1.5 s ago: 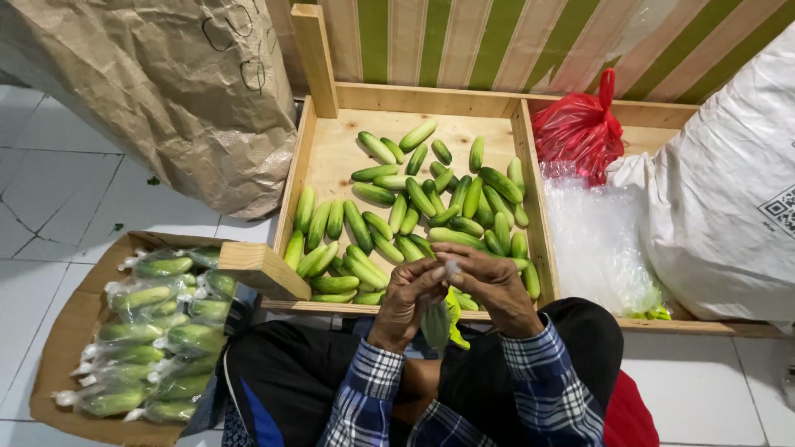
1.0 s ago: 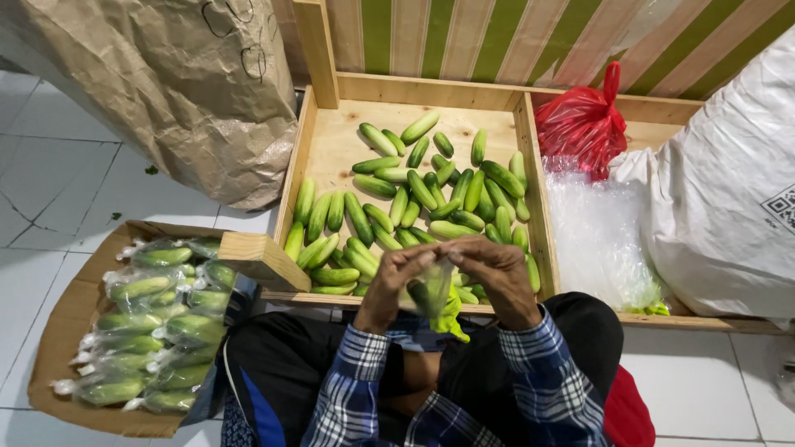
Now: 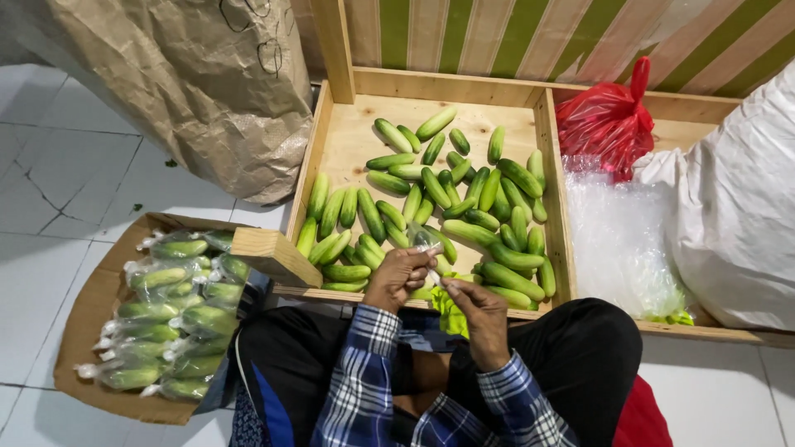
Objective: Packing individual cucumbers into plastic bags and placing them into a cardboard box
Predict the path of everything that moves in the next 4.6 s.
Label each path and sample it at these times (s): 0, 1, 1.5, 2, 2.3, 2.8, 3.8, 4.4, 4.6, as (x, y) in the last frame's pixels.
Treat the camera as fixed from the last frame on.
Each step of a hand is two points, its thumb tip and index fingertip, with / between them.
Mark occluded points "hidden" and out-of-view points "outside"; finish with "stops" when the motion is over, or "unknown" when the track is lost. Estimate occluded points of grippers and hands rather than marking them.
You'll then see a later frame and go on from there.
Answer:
cucumber wrapped in clear plastic: (424, 242) (433, 261) (428, 268) (420, 277) (422, 267) (426, 264) (413, 253) (416, 263) (418, 266)
left hand: (437, 250)/(440, 254) (421, 255)/(424, 245) (424, 258)/(427, 254) (414, 270)/(414, 264) (420, 264)/(418, 256) (424, 257)/(422, 253) (408, 255)/(408, 245) (407, 258)/(410, 251) (413, 259)/(411, 252)
right hand: (448, 286)/(445, 278) (437, 260)/(430, 250) (427, 252)/(429, 247) (418, 257)/(420, 253) (425, 252)/(425, 249) (435, 252)/(437, 247) (423, 263)/(425, 259) (418, 245)/(424, 239) (415, 249)/(418, 245)

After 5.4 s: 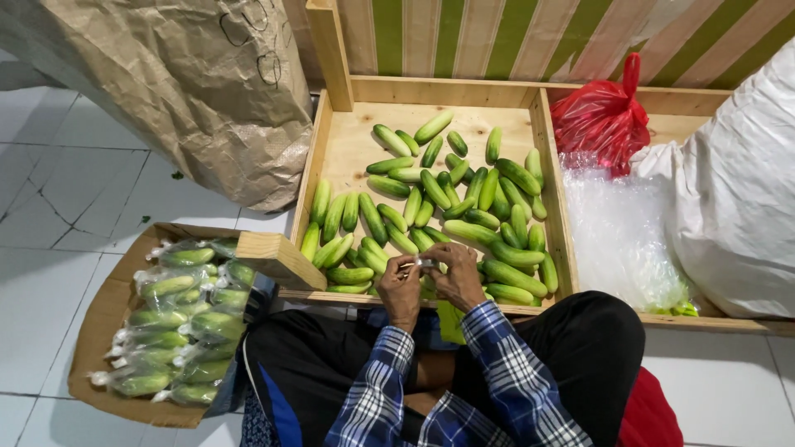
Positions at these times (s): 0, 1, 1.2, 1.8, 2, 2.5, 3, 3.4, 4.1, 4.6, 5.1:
left hand: (418, 263)/(412, 258) (429, 267)/(424, 260) (432, 270)/(428, 263) (422, 268)/(425, 258) (420, 268)/(424, 258) (423, 266)/(423, 260) (423, 267)/(418, 262) (417, 272)/(417, 269) (417, 271)/(415, 275) (419, 273)/(413, 271) (411, 268)/(415, 266)

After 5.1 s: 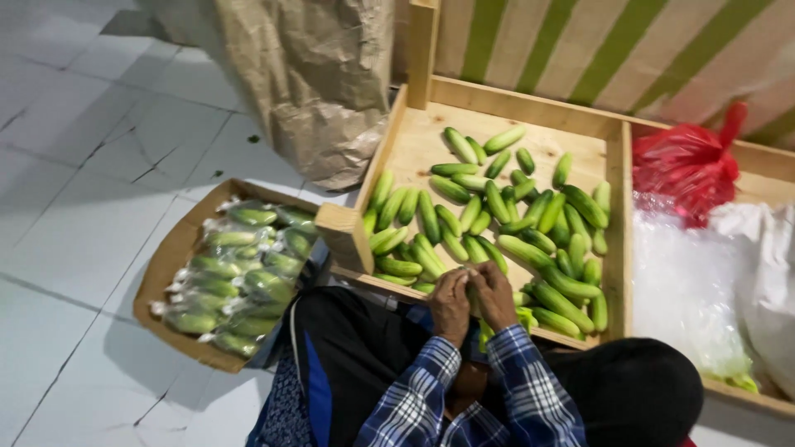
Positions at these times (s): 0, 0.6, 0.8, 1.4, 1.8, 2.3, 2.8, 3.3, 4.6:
cucumber wrapped in clear plastic: (471, 289) (443, 279) (400, 292) (265, 281) (238, 322) (244, 327) (247, 327) (238, 319) hidden
left hand: (463, 273)/(467, 272) (426, 275)/(430, 267) (363, 287)/(368, 279) (219, 283)/(221, 282) (204, 312)/(204, 308) (222, 316)/(205, 309) (235, 313)/(206, 305) (218, 312)/(194, 306) (445, 255)/(460, 239)
right hand: (473, 270)/(473, 270) (451, 298)/(462, 254) (408, 312)/(414, 271) (284, 287)/(292, 272) (258, 317)/(256, 314) (265, 332)/(272, 327) (262, 333)/(270, 335) (243, 335)/(248, 305) (458, 253)/(458, 243)

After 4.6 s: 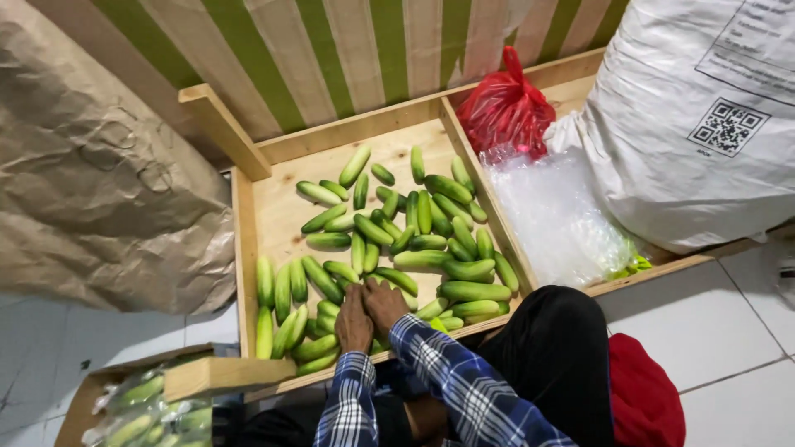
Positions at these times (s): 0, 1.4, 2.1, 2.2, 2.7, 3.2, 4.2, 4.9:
yellow-green cloth: (436, 327) (419, 351) (455, 298) (461, 300) (429, 360) (433, 409) (432, 442) (431, 351)
pale green cucumber: hidden (388, 304) (410, 318) (413, 320) (416, 327) (411, 344) (412, 356) (426, 375)
left hand: (357, 309)/(362, 285) (398, 310)/(384, 297) (396, 315)/(393, 291) (399, 315)/(398, 291) (424, 343)/(401, 307) (398, 338)/(402, 316) (395, 346)/(402, 324) (404, 350)/(410, 321)
right hand: (368, 299)/(363, 288) (425, 361)/(424, 324) (476, 289)/(475, 277) (481, 296)/(480, 281) (431, 381)/(428, 337) (446, 412)/(429, 390) (442, 437)/(439, 415) (462, 372)/(439, 331)

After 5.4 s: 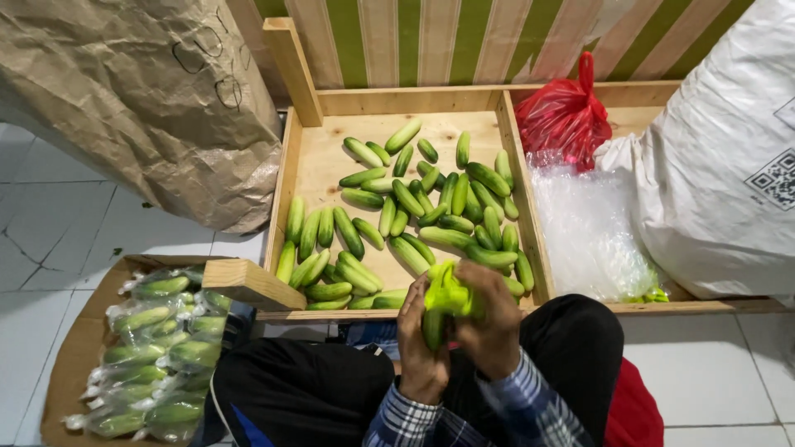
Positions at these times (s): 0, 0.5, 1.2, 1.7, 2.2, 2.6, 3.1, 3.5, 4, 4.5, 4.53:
yellow-green cloth: (448, 292) (451, 288) (447, 297) (445, 303) (449, 290) (449, 291) (429, 314) (418, 316) (449, 323) (432, 309) (431, 309)
pale green cucumber: (434, 318) (435, 313) (431, 291) (430, 288) (429, 303) (432, 312) (427, 287) (416, 285) (396, 303) stops
left hand: (420, 292)/(429, 272) (423, 283)/(430, 272) (417, 275)/(426, 264) (415, 280)/(422, 259) (420, 279)/(421, 259) (420, 283)/(429, 266) (409, 289)/(442, 276) (411, 293)/(427, 274) (384, 283)/(398, 272) (387, 284)/(408, 274) (386, 285)/(408, 274)
right hand: (466, 312)/(460, 275) (469, 311)/(461, 271) (454, 308)/(455, 276) (464, 323)/(452, 286) (457, 305)/(458, 273) (460, 302)/(457, 273) (440, 321)/(442, 297) (421, 325)/(431, 300) (455, 339)/(456, 335) (435, 306)/(448, 276) (435, 305)/(449, 276)

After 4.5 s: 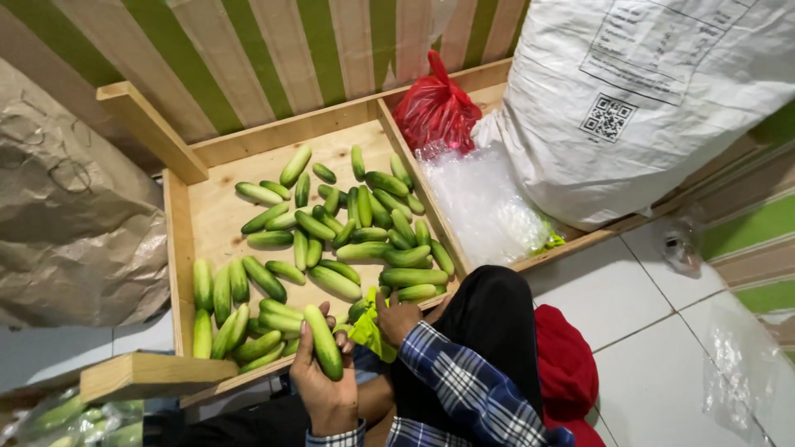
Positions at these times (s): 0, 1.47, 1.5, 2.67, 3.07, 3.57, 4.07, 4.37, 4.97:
pale green cucumber: (323, 341) (332, 336) (332, 335) (302, 322) (277, 326) (308, 304) (308, 307) (310, 297) (342, 241)
clear plastic bag: hidden hidden hidden (320, 254) (289, 260) (292, 253) (294, 250) (283, 258) (310, 274)
left hand: (303, 325)/(325, 306) (315, 316)/(336, 301) (315, 316)/(336, 302) (282, 309)/(298, 286) (258, 313)/(268, 288) (294, 292)/(296, 275) (292, 294)/(302, 275) (285, 292)/(292, 274) (294, 270)/(291, 262)
right hand: (373, 322)/(379, 290) (501, 208)/(497, 208) (503, 205)/(499, 204) (380, 281)/(356, 274) (358, 265)/(346, 249) (298, 304)/(299, 292) (291, 303)/(296, 290) (305, 288)/(304, 274) (326, 267)/(322, 225)

